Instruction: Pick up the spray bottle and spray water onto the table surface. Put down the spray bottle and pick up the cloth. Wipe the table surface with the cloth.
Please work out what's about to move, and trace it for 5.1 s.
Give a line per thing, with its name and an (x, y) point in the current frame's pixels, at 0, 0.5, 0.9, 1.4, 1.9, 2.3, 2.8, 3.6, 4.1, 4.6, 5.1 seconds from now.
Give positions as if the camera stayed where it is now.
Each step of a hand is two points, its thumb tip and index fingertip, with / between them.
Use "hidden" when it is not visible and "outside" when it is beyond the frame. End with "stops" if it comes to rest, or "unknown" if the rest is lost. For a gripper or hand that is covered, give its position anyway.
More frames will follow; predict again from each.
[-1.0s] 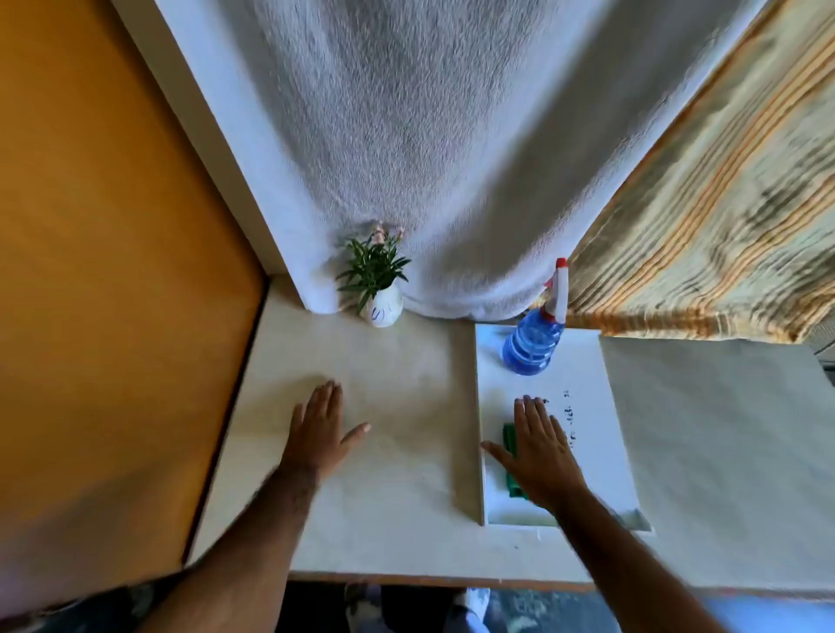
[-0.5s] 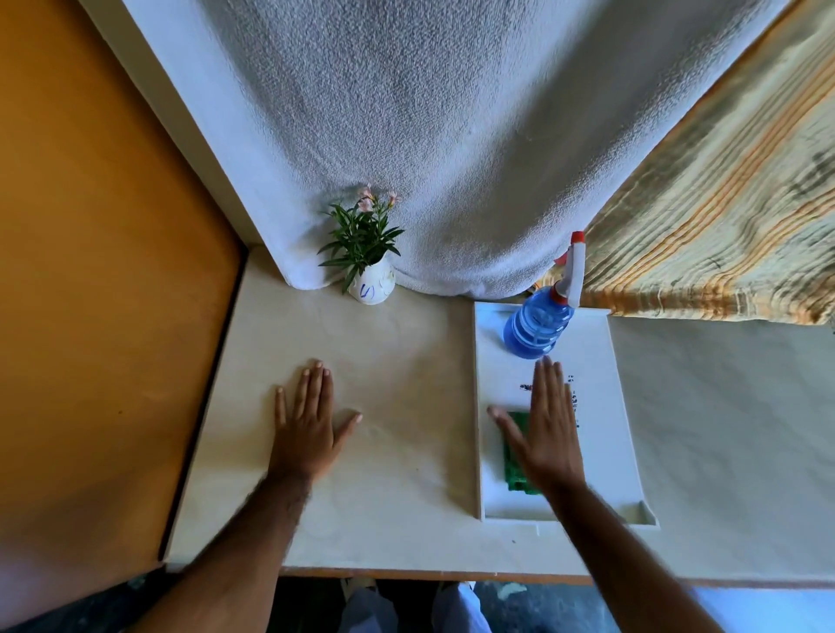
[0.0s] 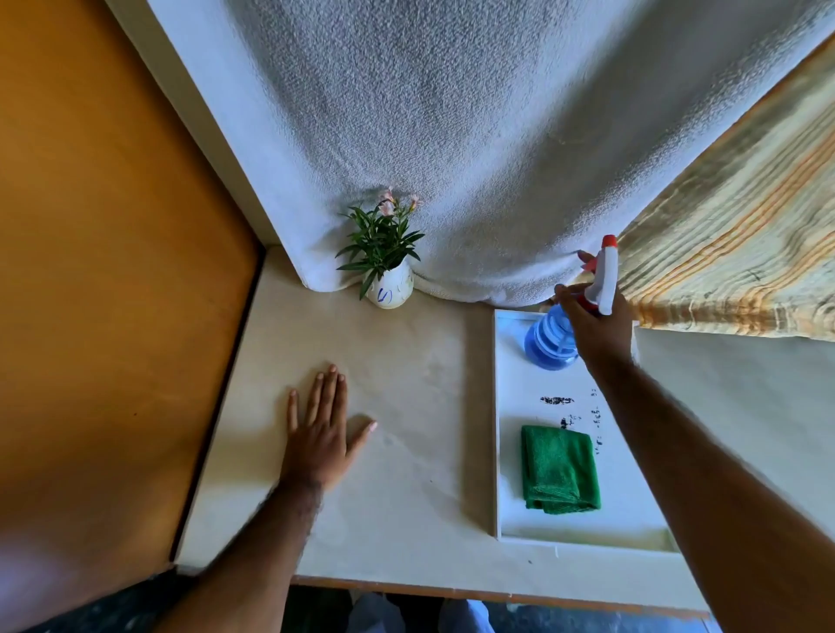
blue spray bottle: (569, 321) (458, 381) (438, 404) (437, 412) (498, 343) (563, 331) (565, 336) stops
folded green cloth: (560, 469) (560, 469) (560, 469) (560, 469) (560, 469) (560, 469) (560, 469) (548, 457) (396, 366) (367, 311) (360, 309)
right hand: (560, 288)/(569, 289) (429, 333)/(427, 316) (405, 346)/(410, 351) (403, 349)/(413, 361) (495, 294)/(494, 281) (576, 294)/(581, 273) (551, 312)/(583, 295) (576, 485)/(549, 436) (416, 371)/(398, 353) (385, 323)/(366, 310) (371, 319)/(354, 310)

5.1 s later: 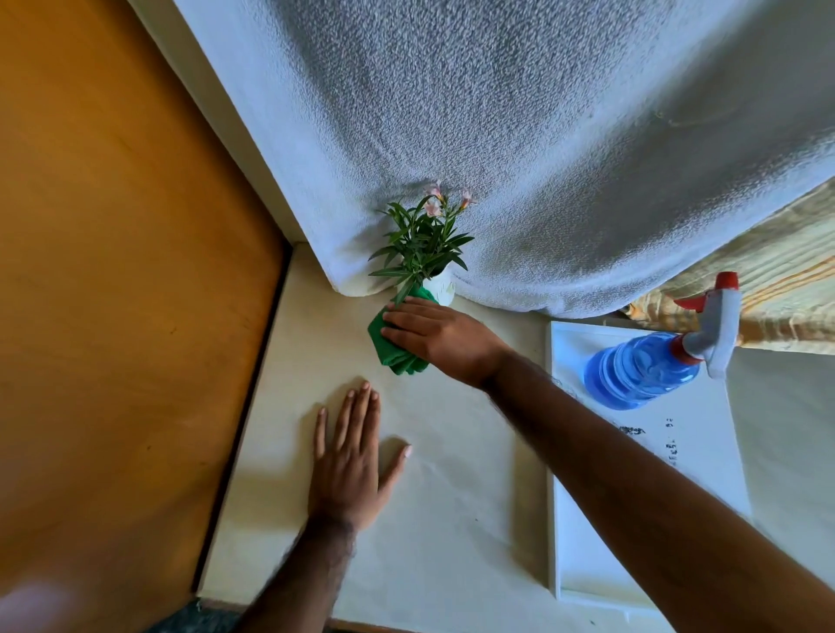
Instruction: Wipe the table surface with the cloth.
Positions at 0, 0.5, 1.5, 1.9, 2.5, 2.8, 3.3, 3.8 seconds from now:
folded green cloth: (403, 332) (401, 332) (411, 349) (403, 347) (420, 352) (427, 346) (396, 349) (396, 348)
right hand: (410, 334)/(391, 324) (409, 338)/(390, 329) (420, 354)/(400, 346) (412, 349)/(393, 341) (429, 356)/(409, 348) (439, 350)/(417, 339) (405, 353)/(388, 345) (409, 352)/(389, 344)

